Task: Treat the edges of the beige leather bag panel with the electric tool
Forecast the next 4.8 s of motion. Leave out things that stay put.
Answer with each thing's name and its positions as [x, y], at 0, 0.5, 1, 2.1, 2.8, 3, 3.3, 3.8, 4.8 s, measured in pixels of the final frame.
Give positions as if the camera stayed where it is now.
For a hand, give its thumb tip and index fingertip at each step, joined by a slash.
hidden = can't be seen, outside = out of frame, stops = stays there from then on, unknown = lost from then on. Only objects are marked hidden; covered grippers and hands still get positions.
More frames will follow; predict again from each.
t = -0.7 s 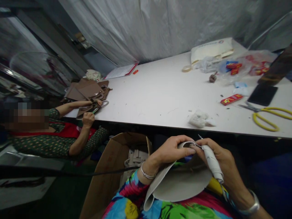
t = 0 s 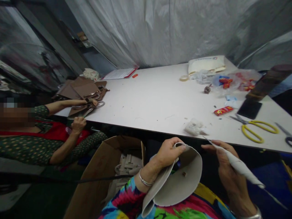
beige leather bag panel: [175, 179] [181, 163] [180, 161] [181, 166] [180, 168] [180, 164] [176, 163] [177, 160] [178, 161]
white wrapped electric tool: [235, 162] [220, 140] [213, 138] [215, 138] [209, 137] [213, 141] [223, 139] [210, 138] [210, 135]
left hand: [186, 148]/[185, 149] [189, 140]/[186, 142] [189, 141]/[187, 143] [194, 147]/[191, 148] [194, 149]/[192, 150] [192, 146]/[189, 147] [185, 143]/[185, 145] [183, 135]/[180, 137] [186, 135]/[183, 139]
right hand: [217, 149]/[211, 143] [206, 132]/[206, 132] [200, 133]/[200, 130] [203, 135]/[201, 141] [197, 136]/[198, 143] [198, 138]/[198, 143] [208, 133]/[207, 134] [198, 132]/[199, 130] [196, 132]/[195, 136]

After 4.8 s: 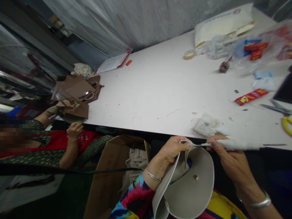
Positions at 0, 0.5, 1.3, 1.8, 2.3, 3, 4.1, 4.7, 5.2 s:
beige leather bag panel: [185, 182] [185, 183] [179, 199] [176, 215] [169, 188] [174, 181] outside outside outside
white wrapped electric tool: [233, 145] [228, 154] [212, 175] [207, 188] [202, 187] [209, 182] outside [199, 213] [210, 205]
left hand: [196, 146]/[191, 146] [194, 146]/[189, 145] [189, 158]/[187, 158] [187, 174]/[185, 170] [125, 168]/[130, 169] outside/[173, 218] [96, 206]/[111, 193] [149, 196]/[143, 181] [165, 216]/[153, 186]
right hand: [211, 140]/[208, 142] [202, 147]/[202, 148] [193, 164]/[194, 155] [183, 180]/[188, 170] [183, 178]/[186, 173] [194, 171]/[193, 166] [202, 212]/[203, 179] [171, 199]/[170, 188] [180, 186]/[183, 179]

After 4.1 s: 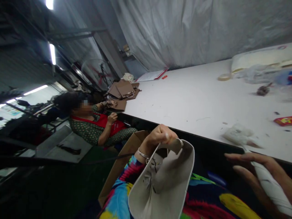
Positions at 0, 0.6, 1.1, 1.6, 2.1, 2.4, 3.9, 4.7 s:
beige leather bag panel: [163, 181] [182, 181] [195, 183] [196, 181] [201, 175] [205, 174] [212, 175] [213, 176]
white wrapped electric tool: [269, 184] [228, 165] [238, 166] [235, 165] [235, 161] [272, 161] [276, 153] [259, 147]
left hand: [166, 133]/[160, 143] [193, 142]/[179, 147] [206, 150]/[189, 149] [214, 160]/[212, 150] [207, 145]/[208, 146] [212, 148]/[213, 149] [229, 158]/[226, 157] [230, 160]/[228, 160]
right hand: [231, 165]/[233, 154] [206, 154]/[204, 151] [213, 151]/[215, 150] [213, 151]/[218, 150] [215, 148]/[216, 147] [250, 146]/[244, 141] [249, 145]/[245, 149] [237, 143]/[238, 152]

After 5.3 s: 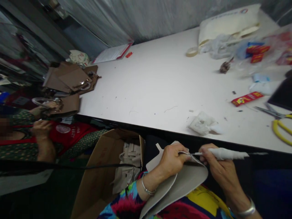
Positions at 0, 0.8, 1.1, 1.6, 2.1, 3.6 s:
beige leather bag panel: [177, 181] [173, 179] [174, 181] [175, 181] [176, 181] [167, 194]
white wrapped electric tool: [223, 154] [222, 142] [228, 147] [223, 151] [213, 149] [192, 173]
left hand: [190, 156]/[190, 157] [183, 150]/[180, 150] [185, 153]/[182, 151] [188, 154]/[183, 153] [186, 155]/[183, 154] [182, 160]/[180, 160]
right hand: [204, 147]/[201, 153] [204, 134]/[206, 130] [208, 137]/[209, 133] [199, 148]/[198, 150] [192, 148]/[192, 150] [178, 166]/[182, 158]

